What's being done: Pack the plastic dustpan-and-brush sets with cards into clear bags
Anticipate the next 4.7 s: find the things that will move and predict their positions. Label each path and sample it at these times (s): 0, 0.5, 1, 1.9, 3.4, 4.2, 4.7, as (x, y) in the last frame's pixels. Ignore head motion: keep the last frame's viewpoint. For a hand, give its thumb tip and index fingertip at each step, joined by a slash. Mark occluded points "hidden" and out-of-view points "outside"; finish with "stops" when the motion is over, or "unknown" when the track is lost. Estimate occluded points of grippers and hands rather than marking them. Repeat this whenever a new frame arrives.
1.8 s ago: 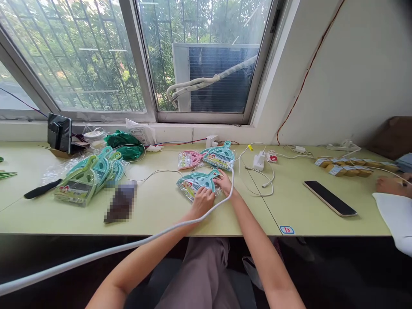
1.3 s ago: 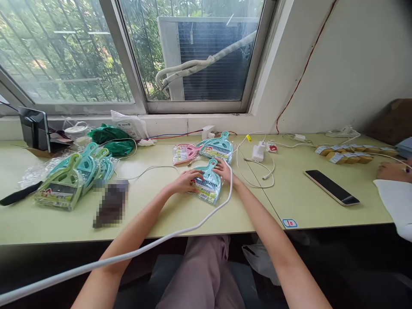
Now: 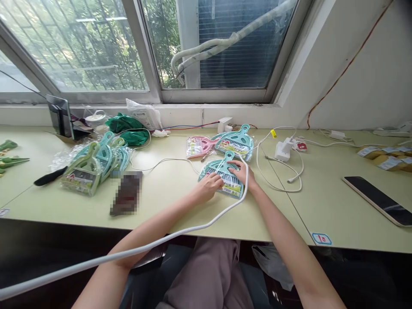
teal plastic dustpan: (223, 175) (224, 176) (226, 177) (230, 171) (207, 162) (206, 161) (210, 164)
teal hand brush with blue bristles: (225, 172) (225, 172) (227, 172) (230, 167) (204, 158) (204, 158) (208, 161)
yellow-green printed label card: (227, 186) (226, 186) (229, 186) (228, 180) (215, 165) (217, 167) (221, 169)
clear plastic bag: (223, 178) (223, 178) (225, 179) (228, 176) (210, 166) stops
left hand: (220, 184)/(221, 187) (224, 189)/(225, 192) (226, 194)/(225, 186) (221, 188)/(217, 190) (197, 157)/(193, 152) (198, 156)/(195, 154) (193, 153)/(198, 155)
right hand: (229, 169)/(227, 163) (230, 169)/(227, 164) (230, 168)/(228, 164) (236, 164)/(234, 160) (223, 169)/(220, 173) (224, 164)/(223, 168) (224, 166)/(224, 169)

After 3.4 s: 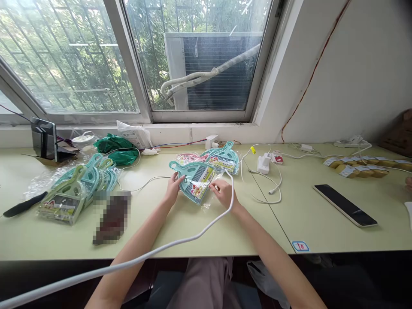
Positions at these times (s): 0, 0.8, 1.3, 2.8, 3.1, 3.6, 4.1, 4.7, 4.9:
teal plastic dustpan: (196, 179) (195, 179) (199, 182) (210, 183) (212, 178) (201, 197) (203, 202) (193, 216) (193, 215)
teal hand brush with blue bristles: (193, 176) (193, 176) (197, 179) (208, 182) (209, 176) (198, 197) (202, 199) (194, 213) (193, 212)
yellow-green printed label card: (203, 183) (204, 183) (209, 185) (218, 182) (221, 179) (209, 196) (211, 207) (245, 215) (249, 218)
clear plastic bag: (198, 185) (199, 182) (200, 184) (179, 192) (152, 185) (143, 186) (123, 187) stops
left hand: (186, 175)/(183, 170) (187, 175)/(185, 172) (182, 172)/(187, 173) (171, 170)/(170, 176) (137, 170)/(140, 172) unknown
right hand: (211, 186)/(209, 190) (211, 181)/(211, 184) (211, 184)/(212, 185) (223, 180)/(223, 181) (226, 177)/(229, 180) (214, 193)/(217, 199) (214, 202)/(224, 205) (252, 211)/(260, 218) (250, 205)/(254, 212)

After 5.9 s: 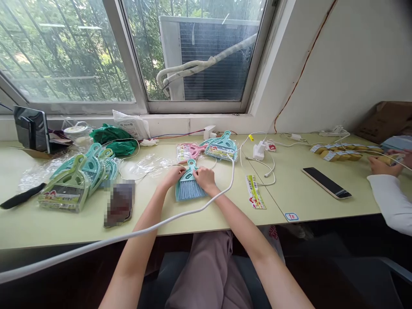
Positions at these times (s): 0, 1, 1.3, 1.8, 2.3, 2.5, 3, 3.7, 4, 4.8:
teal plastic dustpan: (190, 184) (187, 173) (185, 179) (185, 182) (185, 182) (185, 182) (185, 182) (185, 188) (188, 187) (189, 184)
teal hand brush with blue bristles: (191, 181) (210, 177) (215, 181) (226, 182) (226, 182) (226, 183) (225, 198) (185, 184) (188, 184) (189, 180)
left hand: (186, 172)/(187, 175) (179, 169)/(181, 169) (176, 168)/(180, 168) (170, 158)/(172, 161) (158, 155)/(164, 155) (164, 156)/(169, 158) (172, 156)/(178, 163) (185, 170)/(182, 170) (188, 171)/(184, 173) (191, 168)/(187, 173)
right hand: (194, 170)/(197, 175) (211, 165)/(206, 174) (219, 165)/(221, 174) (232, 172)/(234, 172) (233, 173)/(233, 172) (231, 175)/(231, 174) (226, 180)/(222, 178) (191, 173)/(190, 169) (192, 173)/(190, 167) (190, 169)/(190, 168)

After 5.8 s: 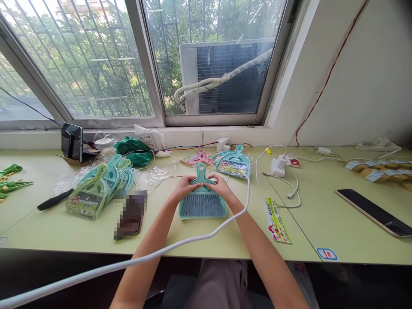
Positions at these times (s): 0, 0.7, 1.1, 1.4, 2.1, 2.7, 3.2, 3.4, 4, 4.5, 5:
teal plastic dustpan: (202, 199) (208, 203) (207, 203) (202, 197) (207, 201) (210, 204) (209, 209) (214, 209) (225, 201) (219, 195) (214, 192)
teal hand brush with blue bristles: (202, 195) (208, 199) (207, 198) (202, 194) (206, 199) (209, 202) (208, 207) (212, 207) (222, 200) (217, 194) (211, 191)
yellow-green printed label card: (277, 220) (277, 220) (277, 220) (277, 220) (274, 225) (278, 231) (252, 225) (239, 221) (237, 212) (229, 204) (223, 195)
right hand: (203, 183)/(206, 179) (206, 181)/(207, 181) (206, 180)/(206, 182) (237, 185)/(233, 182) (279, 227)/(266, 218) (277, 228)/(277, 218) unknown

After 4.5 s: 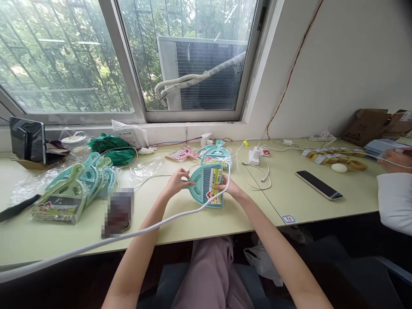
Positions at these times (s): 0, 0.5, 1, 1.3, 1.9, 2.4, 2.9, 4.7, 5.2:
teal plastic dustpan: (206, 185) (201, 183) (200, 184) (200, 185) (206, 178) (209, 176) (211, 174) hidden (213, 177)
teal hand brush with blue bristles: (203, 184) (199, 182) (197, 184) (198, 185) (202, 177) (206, 175) (208, 173) hidden (210, 176)
yellow-green printed label card: (216, 185) (209, 181) (209, 182) (209, 182) (216, 176) (220, 175) (222, 174) hidden (223, 175)
clear plastic bag: (142, 172) (142, 172) (142, 172) (142, 172) (142, 172) (144, 172) (159, 172) (174, 179) (175, 175)
left hand: (197, 182)/(191, 182) (201, 182)/(202, 170) (212, 190)/(208, 171) (214, 191)/(209, 171) (162, 165)/(156, 159) (163, 170)/(159, 164) (173, 171)/(175, 162) (182, 177)/(184, 178) (181, 173)/(182, 173)
right hand: (213, 188)/(213, 178) (205, 184)/(205, 175) (206, 182)/(204, 176) (206, 183)/(204, 181) (212, 177)/(212, 174) (214, 176)/(215, 172) (216, 173)/(218, 169) unknown

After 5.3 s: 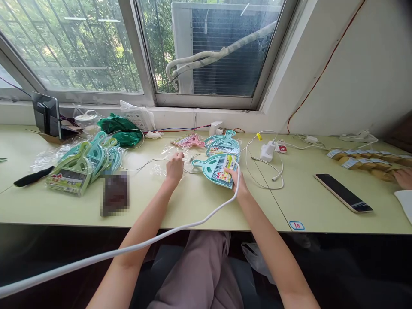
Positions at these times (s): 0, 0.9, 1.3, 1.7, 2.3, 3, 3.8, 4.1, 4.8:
clear plastic bag: (173, 163) (171, 170) (167, 171) (179, 163) (181, 163) (174, 188) (175, 176) stops
left hand: (182, 161)/(185, 160) (195, 172)/(192, 168) (186, 170)/(184, 170) (189, 162)/(189, 164) (198, 163)/(200, 165) (177, 151)/(174, 148) (204, 185)/(202, 177) (204, 190)/(205, 184) (199, 187)/(191, 161)

